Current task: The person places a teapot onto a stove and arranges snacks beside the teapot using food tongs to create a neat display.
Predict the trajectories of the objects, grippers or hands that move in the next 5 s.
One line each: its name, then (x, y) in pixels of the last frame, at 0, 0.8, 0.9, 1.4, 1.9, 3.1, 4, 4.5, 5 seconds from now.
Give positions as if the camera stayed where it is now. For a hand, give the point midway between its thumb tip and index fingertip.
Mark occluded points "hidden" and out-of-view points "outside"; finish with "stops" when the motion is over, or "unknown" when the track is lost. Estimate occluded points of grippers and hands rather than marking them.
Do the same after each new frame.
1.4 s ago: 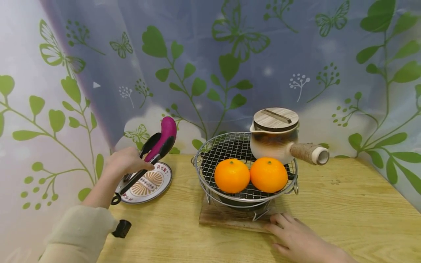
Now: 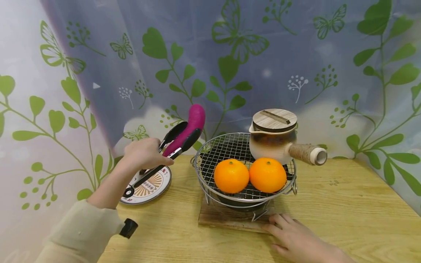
black and steel food tongs: (167, 159) (188, 156) (192, 156) (200, 156) (207, 156) stops
purple sweet potato: (189, 130) (211, 129) (213, 129) (222, 130) (227, 132) (232, 139) stops
left hand: (168, 159) (187, 157) (189, 157) (197, 158) (200, 158) stops

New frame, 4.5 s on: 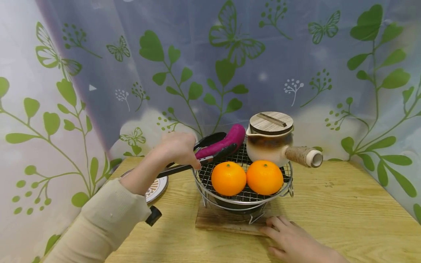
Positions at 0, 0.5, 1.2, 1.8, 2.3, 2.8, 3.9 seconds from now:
black and steel food tongs: (203, 160) (205, 159) (206, 162) (196, 160) (172, 155) (164, 161) (181, 192)
left hand: (196, 161) (199, 161) (199, 161) (192, 154) (173, 152) (162, 161) (186, 176)

